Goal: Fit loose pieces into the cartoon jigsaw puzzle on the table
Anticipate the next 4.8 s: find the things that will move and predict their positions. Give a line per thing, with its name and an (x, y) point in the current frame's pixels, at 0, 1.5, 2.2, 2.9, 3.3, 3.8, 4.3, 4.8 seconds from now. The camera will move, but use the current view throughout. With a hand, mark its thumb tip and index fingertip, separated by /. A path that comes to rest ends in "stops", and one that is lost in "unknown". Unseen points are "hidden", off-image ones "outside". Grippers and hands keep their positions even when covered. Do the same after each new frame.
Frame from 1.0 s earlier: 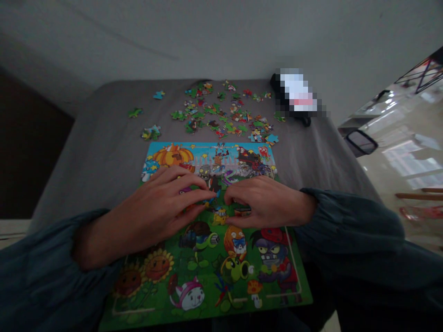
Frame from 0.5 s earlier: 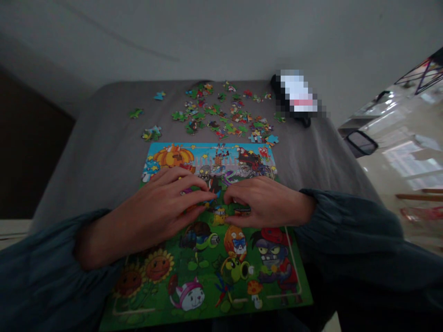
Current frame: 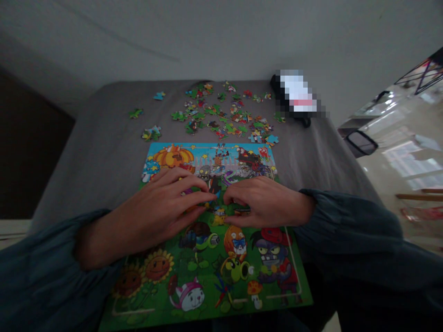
left hand: (203, 210)/(213, 202) (206, 222)/(219, 211) (207, 222)/(223, 216) (206, 222)/(225, 214) (193, 203)/(212, 189) (156, 156)/(165, 149) (160, 159)/(168, 149) (160, 153)/(164, 147)
right hand: (225, 221)/(229, 208) (225, 220)/(228, 208) (229, 213)/(228, 201) (230, 219)/(225, 211) (245, 161)/(238, 154) (237, 182)/(228, 169) (250, 160)/(240, 160) (254, 141)/(251, 128)

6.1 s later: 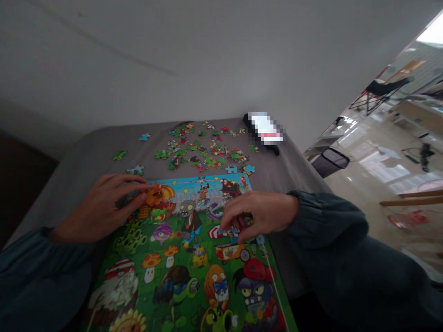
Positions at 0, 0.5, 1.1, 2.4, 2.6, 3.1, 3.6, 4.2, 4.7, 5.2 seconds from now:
sky-blue jigsaw piece: (249, 169) (249, 169) (249, 169) (249, 169) (249, 169) (249, 169) (252, 168) (227, 175) (175, 186) (175, 183)
green multicolored jigsaw piece: (226, 230) (219, 231) (215, 224) (214, 223) (214, 223) (214, 223) (214, 223) (214, 223) hidden hidden
left hand: (147, 197)/(151, 190) (146, 197)/(153, 189) (146, 198)/(156, 189) (145, 199)/(157, 189) (145, 199)/(157, 190) (145, 199)/(155, 190) (146, 199)/(155, 190) (153, 199)/(159, 185) (154, 197)/(161, 181) (154, 196)/(162, 181)
right hand: (236, 245)/(221, 234) (233, 241)/(209, 228) (229, 220)/(208, 226) (223, 228)/(207, 202) (223, 228)/(208, 203) (247, 171)/(239, 163) (251, 173)/(242, 161) (230, 174)/(221, 171) (177, 184)/(173, 185) (178, 182)/(174, 181)

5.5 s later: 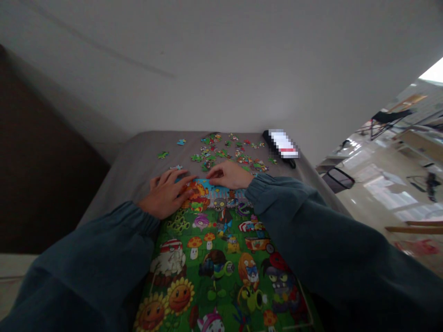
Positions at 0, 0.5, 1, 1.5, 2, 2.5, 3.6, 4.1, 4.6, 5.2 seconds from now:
blue patterned jigsaw piece: (254, 175) (254, 175) (254, 175) (254, 175) (254, 175) (254, 175) (243, 175) (236, 183) (242, 183) (240, 184)
right hand: (210, 183)/(206, 181) (215, 182)/(210, 183) (210, 186)/(209, 184) (210, 186)/(210, 184) (223, 145)/(223, 147) (261, 157)/(258, 157) (240, 181)/(234, 175) (234, 187)/(232, 182) (234, 189)/(238, 183) (247, 165)/(243, 161)

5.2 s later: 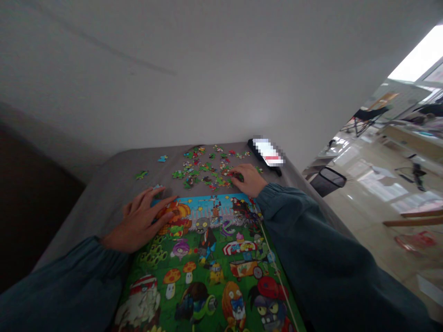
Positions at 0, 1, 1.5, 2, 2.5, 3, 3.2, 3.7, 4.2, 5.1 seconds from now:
light blue jigsaw piece with yellow spot: (163, 159) (163, 159) (162, 161) (164, 161) (167, 165) (202, 195) (204, 200) stops
right hand: (232, 178)/(228, 174) (191, 156)/(189, 155) (162, 160)/(156, 157) (163, 162)/(167, 159) (165, 170)/(161, 169) (203, 196)/(198, 197) (203, 204)/(198, 200) (200, 205)/(200, 203) (199, 205)/(201, 203) (194, 186)/(192, 180)

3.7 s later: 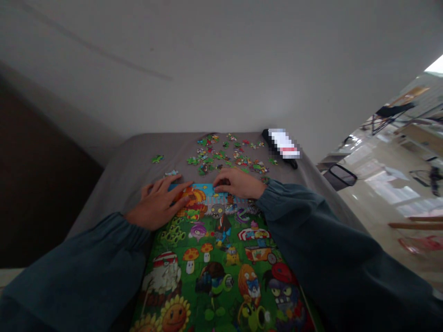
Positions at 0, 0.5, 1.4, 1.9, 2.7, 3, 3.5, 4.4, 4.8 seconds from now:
brown and white jigsaw piece: (220, 167) (220, 167) (214, 167) (224, 177) (223, 208) (222, 215) (225, 218) stops
right hand: (215, 191)/(214, 189) (214, 191)/(216, 189) (208, 172)/(206, 167) (227, 177)/(224, 180) (228, 214)/(218, 207) (227, 215)/(220, 213) (227, 218)/(231, 213) (228, 223)/(215, 215) (228, 221)/(216, 216)

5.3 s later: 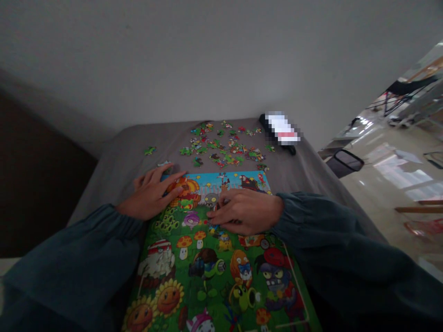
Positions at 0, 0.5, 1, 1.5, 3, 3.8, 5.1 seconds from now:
dark green and brown jigsaw piece: (198, 162) (198, 162) (197, 161) (206, 166) (196, 180) (213, 197) (210, 199)
left hand: (181, 187)/(185, 175) (186, 156)/(188, 142) (197, 165)/(197, 154) (208, 165)/(199, 163) (195, 185)/(196, 186) (211, 213)/(214, 203) (205, 197)/(206, 196)
right hand: (224, 227)/(208, 226) (220, 221)/(208, 218) (220, 222)/(206, 217) (219, 203)/(210, 195) (223, 210)/(220, 205) (217, 210)/(220, 209) (220, 209)/(219, 204)

